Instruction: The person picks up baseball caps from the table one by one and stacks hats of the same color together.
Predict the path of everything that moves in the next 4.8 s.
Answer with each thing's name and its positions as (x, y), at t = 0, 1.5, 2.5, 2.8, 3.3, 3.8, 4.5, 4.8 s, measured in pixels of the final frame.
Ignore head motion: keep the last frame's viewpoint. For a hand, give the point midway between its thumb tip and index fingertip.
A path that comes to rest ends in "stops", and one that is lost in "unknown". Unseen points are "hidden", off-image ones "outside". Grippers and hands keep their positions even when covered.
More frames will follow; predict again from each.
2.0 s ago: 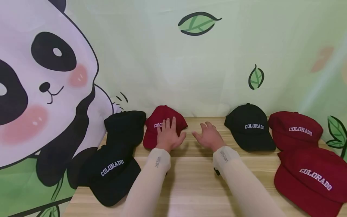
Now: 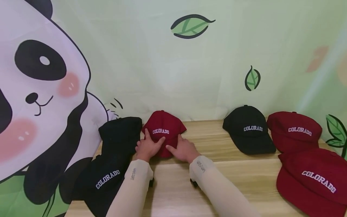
red Colorado baseball cap: (163, 131) (174, 133) (196, 164) (202, 180) (195, 193) (191, 195) (186, 186) (186, 186)
left hand: (155, 133) (161, 137) (179, 167) (184, 181) (178, 198) (175, 199) (167, 189) (167, 188)
right hand: (172, 138) (183, 134) (209, 164) (217, 180) (213, 200) (208, 198) (200, 199) (200, 199)

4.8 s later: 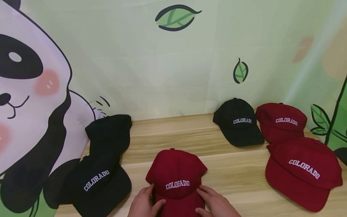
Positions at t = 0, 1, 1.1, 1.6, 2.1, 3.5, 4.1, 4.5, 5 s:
red Colorado baseball cap: (303, 172) (303, 172) (303, 172) (303, 172) (303, 172) (306, 171) (301, 163) (293, 157) (267, 151)
left hand: (159, 186) (217, 174) (224, 172) (250, 169) (269, 168) (274, 165) (264, 160) (255, 153) (231, 148)
right hand: (192, 194) (229, 184) (235, 182) (264, 176) (292, 177) (312, 177) (309, 167) (302, 160) (274, 154)

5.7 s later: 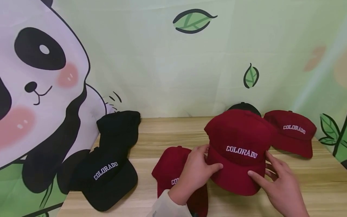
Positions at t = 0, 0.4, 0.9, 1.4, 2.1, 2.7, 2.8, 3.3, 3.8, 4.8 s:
red Colorado baseball cap: (240, 152) (222, 154) (196, 159) (183, 172) (181, 181) (180, 181) (180, 181) (180, 181) (180, 180) (181, 175)
left hand: (212, 150) (196, 154) (174, 163) (164, 175) (165, 186) (165, 189) (165, 189) (165, 189) (164, 188) (199, 179)
right hand: (249, 156) (232, 156) (208, 159) (195, 170) (193, 182) (192, 182) (192, 182) (192, 182) (194, 182) (217, 168)

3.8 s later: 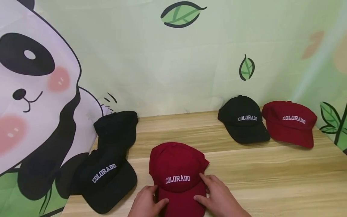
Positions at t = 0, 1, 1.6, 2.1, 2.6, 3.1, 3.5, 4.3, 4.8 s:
left hand: (163, 187) (197, 176) (222, 164) (235, 156) (244, 150) (250, 143) (253, 141) (260, 137) (264, 135)
right hand: (193, 180) (215, 165) (233, 158) (248, 153) (260, 148) (272, 145) (279, 145) (297, 141) (301, 138)

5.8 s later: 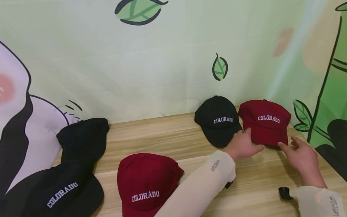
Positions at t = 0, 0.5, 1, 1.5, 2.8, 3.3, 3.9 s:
red Colorado baseball cap: (265, 122) (265, 122) (265, 122) (265, 122) (276, 124) (271, 120) (259, 116)
left hand: (249, 137) (250, 134) (255, 137) (253, 132) (243, 129) (239, 128) (226, 125)
right hand: (277, 136) (275, 135) (275, 134) (274, 133) (281, 133) (276, 132) (265, 129)

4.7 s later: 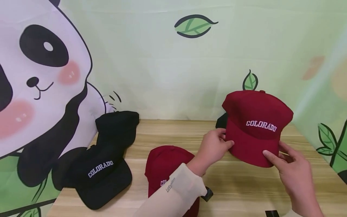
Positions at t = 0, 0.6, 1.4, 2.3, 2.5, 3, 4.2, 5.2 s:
red Colorado baseball cap: (257, 127) (222, 134) (190, 149) (174, 173) (173, 176) (172, 181) (172, 182) (171, 179)
left hand: (224, 134) (193, 141) (165, 158) (154, 182) (154, 185) (152, 193) (151, 192) (132, 177)
right hand: (262, 142) (230, 148) (200, 160) (187, 182) (187, 186) (185, 192) (187, 194) (155, 194)

